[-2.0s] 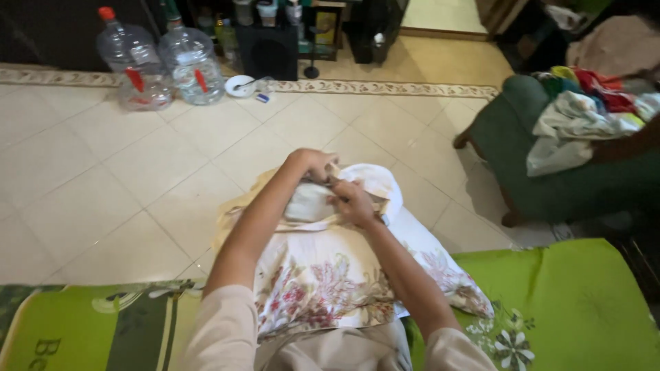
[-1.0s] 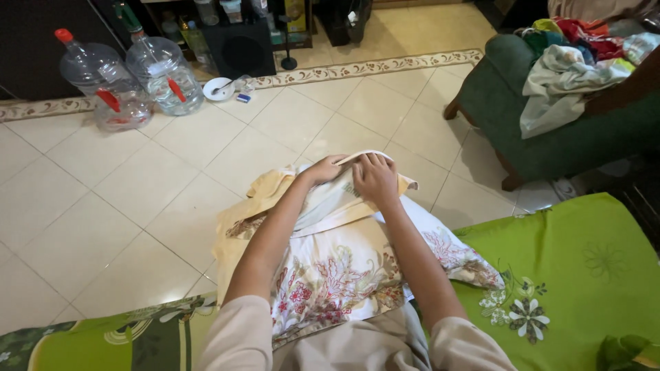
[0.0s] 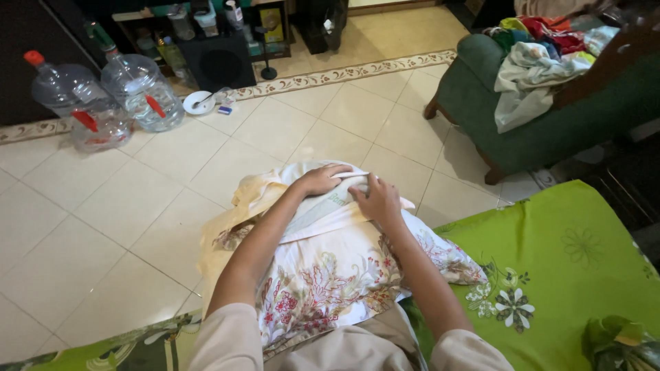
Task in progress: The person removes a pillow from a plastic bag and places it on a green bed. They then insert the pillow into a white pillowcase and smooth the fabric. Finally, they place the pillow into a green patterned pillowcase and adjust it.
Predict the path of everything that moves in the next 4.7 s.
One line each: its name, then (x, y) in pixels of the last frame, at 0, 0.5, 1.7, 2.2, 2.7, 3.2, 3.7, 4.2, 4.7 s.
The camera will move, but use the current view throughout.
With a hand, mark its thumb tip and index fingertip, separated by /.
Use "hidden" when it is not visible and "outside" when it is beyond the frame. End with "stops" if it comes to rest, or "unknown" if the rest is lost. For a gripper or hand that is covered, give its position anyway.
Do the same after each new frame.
white bamboo-print pillow: (328, 204) (331, 210) (329, 201) (312, 205) (286, 225) (317, 206) (301, 211) (303, 217) (309, 210)
cream and white pillowcase: (315, 179) (314, 182) (333, 171) (315, 176) (320, 182) (294, 181) (290, 183) (311, 179) (296, 176)
left hand: (338, 180)/(355, 169) (346, 180)/(353, 172) (364, 156)/(349, 155) (325, 179)/(323, 176) (302, 187)/(298, 171) (256, 198)/(253, 189) (236, 206)/(241, 198) (244, 197)/(245, 186) (240, 197)/(242, 190)
right hand: (349, 189)/(368, 181) (349, 199)/(373, 192) (367, 199)/(366, 208) (343, 188)/(349, 171) (279, 231)/(290, 206) (260, 246)/(252, 207) (250, 218)/(259, 210) (270, 208)/(273, 205) (241, 220)/(264, 209)

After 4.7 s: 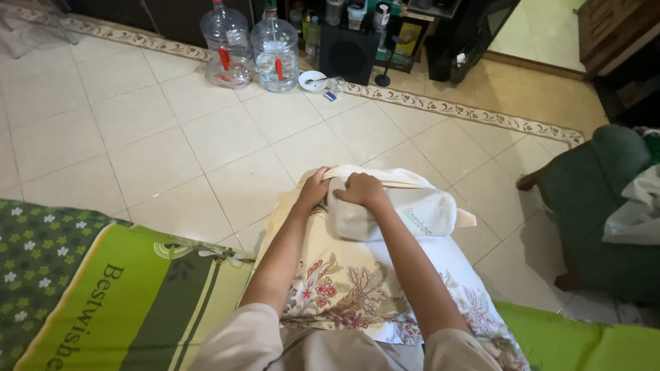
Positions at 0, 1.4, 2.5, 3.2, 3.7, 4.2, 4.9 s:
white bamboo-print pillow: (387, 213) (388, 230) (396, 229) (399, 228) (399, 239) (388, 232) (382, 227)
cream and white pillowcase: (387, 179) (379, 177) (368, 170) (382, 171) (392, 178) (380, 170) (381, 169)
left hand: (331, 174)/(334, 169) (400, 196)/(408, 184) (408, 180)/(415, 182) (439, 206)/(448, 210) (444, 197)/(448, 195) (431, 210)/(435, 200) (437, 193)/(440, 184)
right hand: (328, 193)/(347, 194) (382, 205)/(397, 212) (419, 195)/(431, 190) (437, 209)/(437, 204) (445, 225)/(445, 225) (438, 203)/(431, 212) (440, 217)/(428, 223)

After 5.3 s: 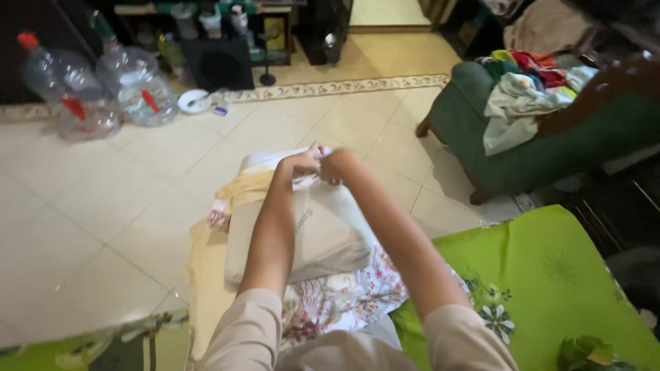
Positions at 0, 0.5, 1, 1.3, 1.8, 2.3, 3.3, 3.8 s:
white bamboo-print pillow: (304, 235) (303, 233) (300, 235) (307, 230) (325, 235) (308, 236) (320, 245) (326, 239)
cream and white pillowcase: (273, 175) (294, 169) (306, 174) (305, 161) (296, 171) (277, 176) (258, 180) (261, 177)
left hand: (328, 175)/(330, 155) (302, 179)/(301, 173) (292, 193)/(298, 173) (291, 154)/(285, 149) (270, 180)/(273, 170) (244, 190)/(240, 168) (240, 198)/(231, 183) (218, 208)/(234, 180)
right hand: (322, 181)/(327, 178) (277, 195)/(287, 185) (285, 204)/(292, 206) (300, 200)/(304, 205) (313, 218)/(327, 217) (242, 206)/(267, 206) (260, 216)/(282, 208) (256, 211)/(273, 207)

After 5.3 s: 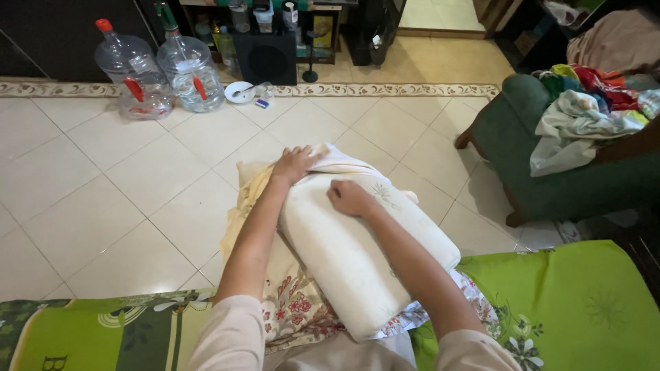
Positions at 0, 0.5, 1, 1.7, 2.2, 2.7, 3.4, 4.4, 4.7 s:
white bamboo-print pillow: (361, 247) (360, 244) (352, 255) (349, 251) (362, 266) (352, 257) (365, 264) (374, 263) (383, 265)
cream and white pillowcase: (315, 164) (304, 160) (310, 163) (302, 167) (295, 174) (286, 174) (293, 177) (291, 173) (312, 176)
left hand: (308, 171)/(322, 156) (360, 173)/(365, 168) (370, 159)/(372, 163) (366, 162)/(370, 165) (363, 156)/(361, 151) (350, 161)/(351, 165) (355, 154)/(356, 156) (337, 140)/(339, 143) (328, 163)/(336, 155)
right hand: (326, 192)/(332, 194) (356, 176)/(380, 167) (372, 193)/(378, 190) (361, 182)/(376, 183) (374, 204)/(381, 199) (354, 192)/(362, 192) (369, 187)/(379, 190) (350, 172)/(351, 167) (349, 181)/(353, 171)

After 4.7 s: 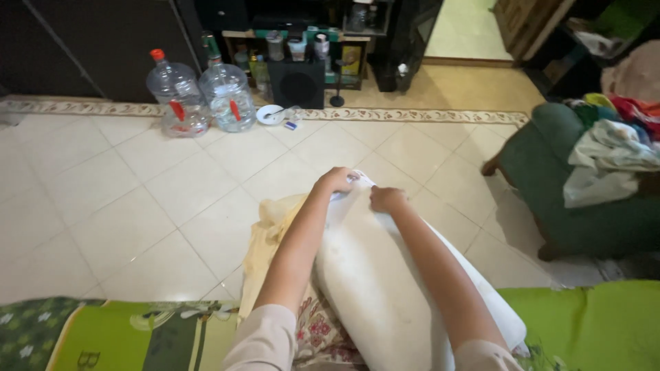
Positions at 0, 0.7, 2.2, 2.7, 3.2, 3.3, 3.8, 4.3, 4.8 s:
white bamboo-print pillow: (402, 289) (388, 269) (389, 267) (395, 262) (395, 274) (400, 271) (394, 279) (397, 281) (415, 278)
cream and white pillowcase: (335, 196) (305, 185) (289, 198) (295, 196) (313, 194) (313, 199) (318, 177) (336, 175) (371, 163)
left hand: (352, 185)/(359, 177) (310, 187)/(315, 168) (290, 208)/(295, 196) (292, 220)/(302, 192) (319, 200)/(326, 192) (328, 206)/(329, 194) (308, 162)/(311, 149) (343, 198)/(353, 181) (342, 180)/(355, 154)
right hand: (371, 202)/(375, 194) (307, 192)/(310, 187) (315, 226)/(321, 232) (315, 196)/(319, 199) (306, 228)/(304, 225) (315, 211)/(314, 203) (319, 201)/(321, 188) (337, 170)/(337, 158) (361, 193)/(376, 178)

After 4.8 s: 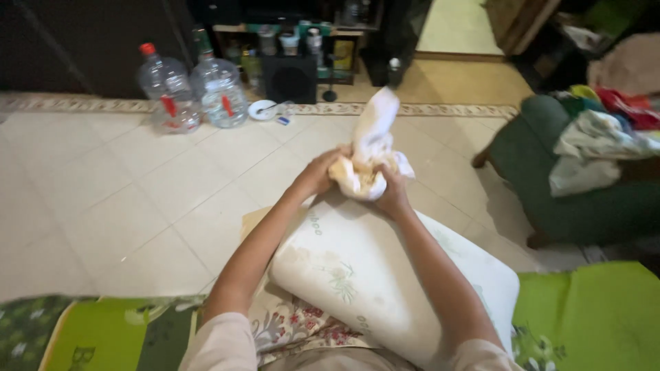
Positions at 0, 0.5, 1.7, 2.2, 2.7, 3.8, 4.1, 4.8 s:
cream and white pillowcase: (369, 160) (553, 241) outside (600, 329) stops
green patterned pillowcase: hidden outside outside outside outside (367, 128) (353, 133) (371, 140)
left hand: (340, 176)/(353, 150) (518, 227)/(537, 210) outside outside outside (326, 110)/(338, 111) (306, 118)/(317, 118) (344, 151)/(344, 148)
right hand: (360, 190)/(374, 174) (558, 254)/(579, 259) outside outside outside (404, 119)/(387, 113) (381, 141)/(380, 109) (389, 142)/(388, 111)

